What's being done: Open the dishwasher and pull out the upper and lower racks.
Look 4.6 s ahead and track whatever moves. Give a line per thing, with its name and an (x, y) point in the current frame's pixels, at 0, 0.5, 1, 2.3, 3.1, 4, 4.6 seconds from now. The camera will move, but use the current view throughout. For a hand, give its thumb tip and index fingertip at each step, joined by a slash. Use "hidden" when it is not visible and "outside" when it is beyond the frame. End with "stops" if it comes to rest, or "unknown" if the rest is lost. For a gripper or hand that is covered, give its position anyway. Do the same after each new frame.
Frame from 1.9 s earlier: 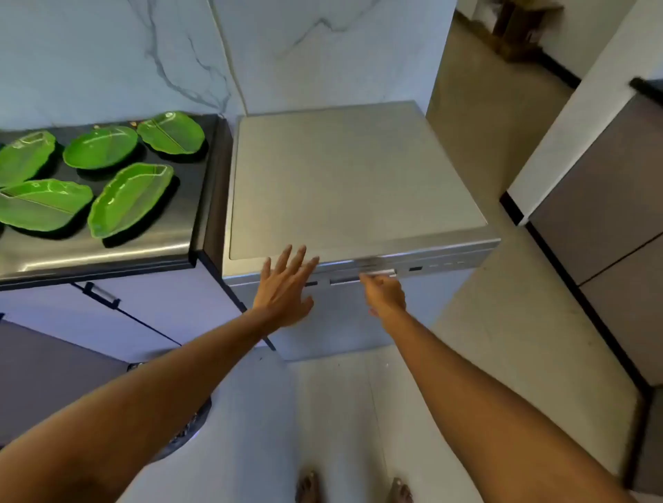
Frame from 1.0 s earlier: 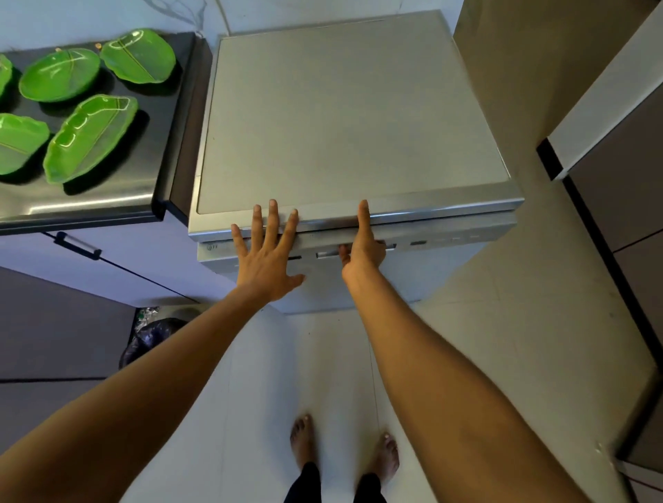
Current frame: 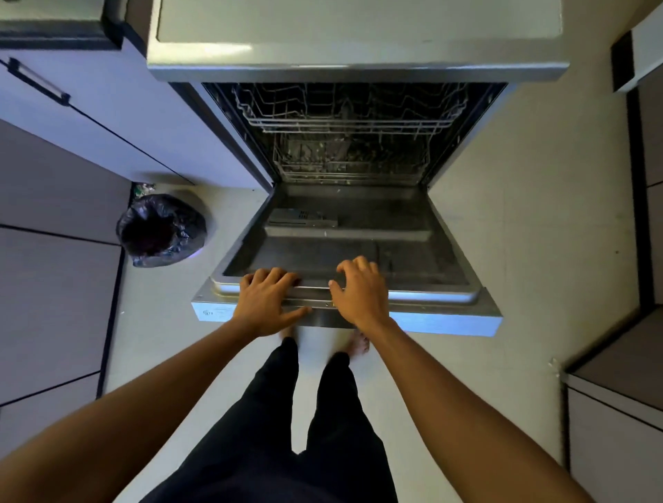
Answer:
dishwasher door: (348, 254) (353, 266) (351, 283) (343, 282) stops
left hand: (311, 307)/(299, 279) (309, 339)/(303, 318) (291, 371)/(301, 346) (291, 327)/(295, 325) (297, 143)/(295, 117) (305, 174)/(310, 144) (321, 186)/(323, 161)
right hand: (333, 277)/(340, 273) (339, 330)/(341, 336) (325, 384)/(336, 368) (338, 340)/(338, 351) (339, 140)/(351, 124) (331, 156)/(346, 135) (334, 173)/(342, 156)

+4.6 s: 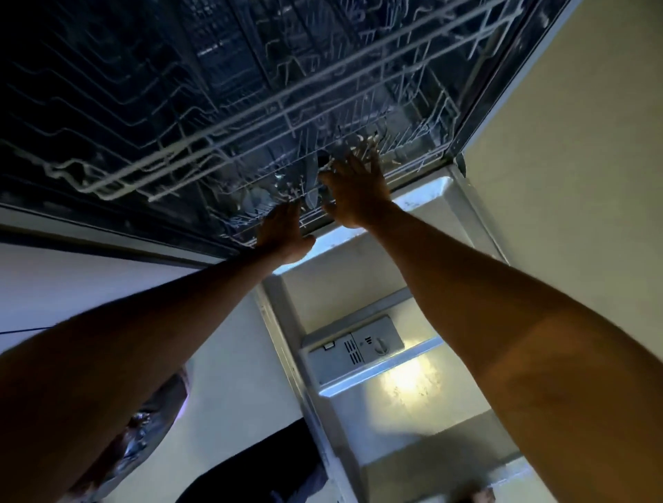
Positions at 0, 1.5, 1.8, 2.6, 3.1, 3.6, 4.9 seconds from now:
lower wire dish rack: (337, 166) (381, 258) (392, 278) (399, 301) (403, 325) stops
upper wire dish rack: (259, 83) (259, 83) (259, 83) (259, 83) (259, 83) (317, 86) (328, 117)
left hand: (311, 234)/(294, 196) (400, 421)/(385, 384) (418, 455)/(400, 419) (439, 487)/(419, 452) (405, 398)/(405, 370) (236, 145)/(205, 94) (326, 331)/(305, 313)
right hand: (323, 204)/(321, 172) (428, 403)/(425, 381) (447, 445)/(446, 425) (471, 484)/(471, 467) (490, 387)/(473, 370) (286, 82)/(293, 44) (383, 317)/(389, 286)

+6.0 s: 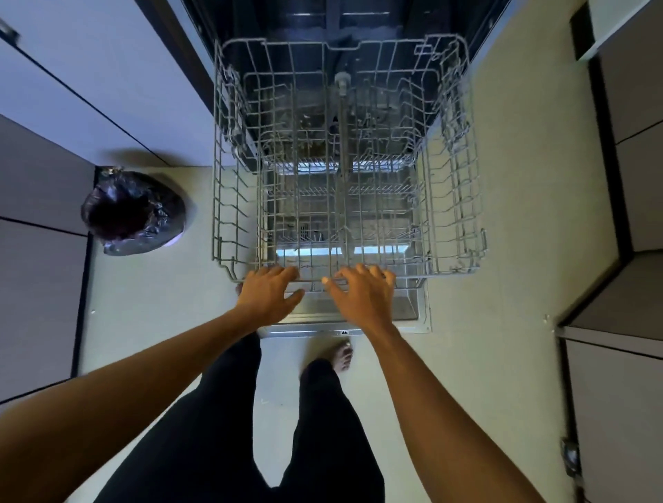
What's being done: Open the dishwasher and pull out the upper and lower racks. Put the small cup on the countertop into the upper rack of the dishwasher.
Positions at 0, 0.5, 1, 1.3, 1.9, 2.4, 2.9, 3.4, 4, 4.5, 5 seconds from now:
small white cup: hidden hidden hidden hidden outside outside outside outside outside (204, 107) (266, 87)
left hand: (305, 288)/(295, 277) (308, 284)/(299, 276) (233, 250)/(238, 255) (40, 182)/(62, 193) outside outside outside outside outside (144, 130)/(145, 128) (230, 73)/(229, 71)
right hand: (327, 278)/(339, 277) (326, 276)/(338, 276) (280, 244)/(279, 249) (103, 184)/(103, 190) outside outside outside outside outside (172, 116)/(213, 90) (252, 102)/(273, 72)

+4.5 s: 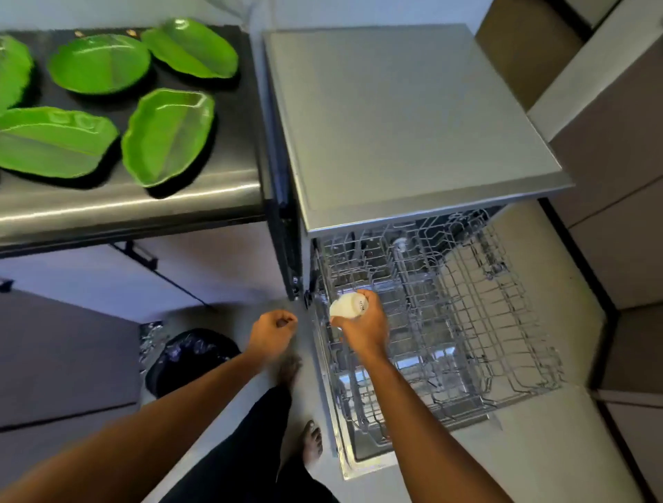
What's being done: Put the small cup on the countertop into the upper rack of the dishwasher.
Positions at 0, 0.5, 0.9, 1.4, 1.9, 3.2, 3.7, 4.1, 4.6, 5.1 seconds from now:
small white cup: (349, 307) (350, 259) (335, 257) stops
small white cup: hidden hidden hidden hidden hidden outside outside outside (238, 309) (368, 289)
left hand: (292, 328)/(296, 328) (326, 258)/(326, 257) (328, 256)/(329, 255) (312, 260)/(322, 260) (171, 314)/(180, 309) outside outside outside (200, 365)/(200, 373) (323, 297)/(321, 294)
right hand: (329, 320)/(355, 294) (342, 273)/(353, 248) (333, 271)/(339, 242) (346, 276)/(349, 272) (267, 303)/(267, 305) outside outside outside (232, 326)/(248, 286) (350, 300)/(379, 278)

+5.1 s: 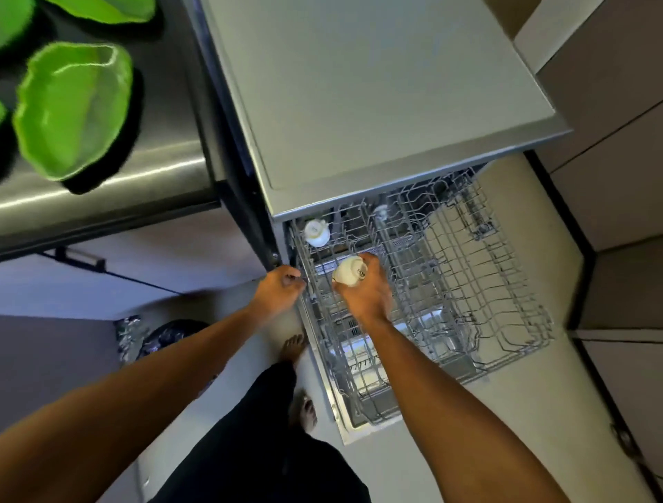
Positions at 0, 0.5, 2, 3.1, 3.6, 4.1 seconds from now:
small white cup: (350, 272) (326, 256) stops
left hand: (302, 283)/(300, 279) (314, 247)/(308, 247) (39, 422)/(47, 414) outside outside outside
right hand: (331, 284)/(361, 256) (326, 276)/(324, 242) (168, 328)/(160, 329) outside outside unknown

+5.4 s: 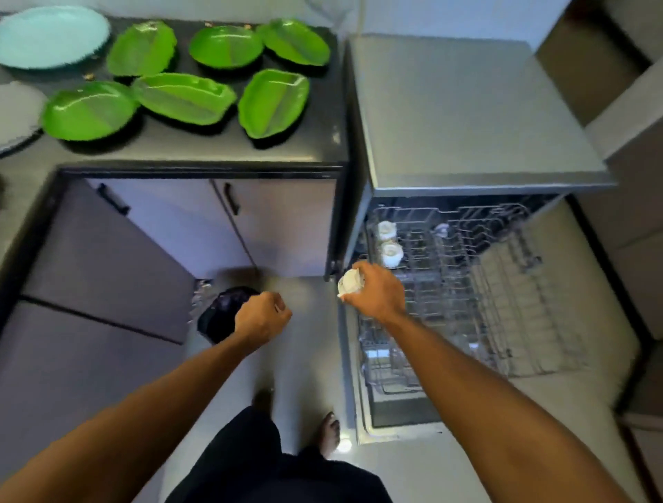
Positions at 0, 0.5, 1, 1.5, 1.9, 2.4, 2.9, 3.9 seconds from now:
small white cup: (351, 284) (423, 282) (400, 273) (393, 278) (395, 278) (395, 278) hidden hidden
left hand: (287, 313)/(281, 320) (378, 276)/(371, 270) (386, 258)/(377, 255) (388, 258)/(382, 254) (381, 253)/(379, 253) (269, 274)/(272, 274) (23, 345)/(27, 339) outside
right hand: (341, 298)/(354, 269) (410, 291)/(428, 269) (395, 285)/(404, 265) (395, 292)/(397, 265) (405, 279)/(406, 273) (355, 278)/(351, 275) (117, 283)/(106, 287) outside

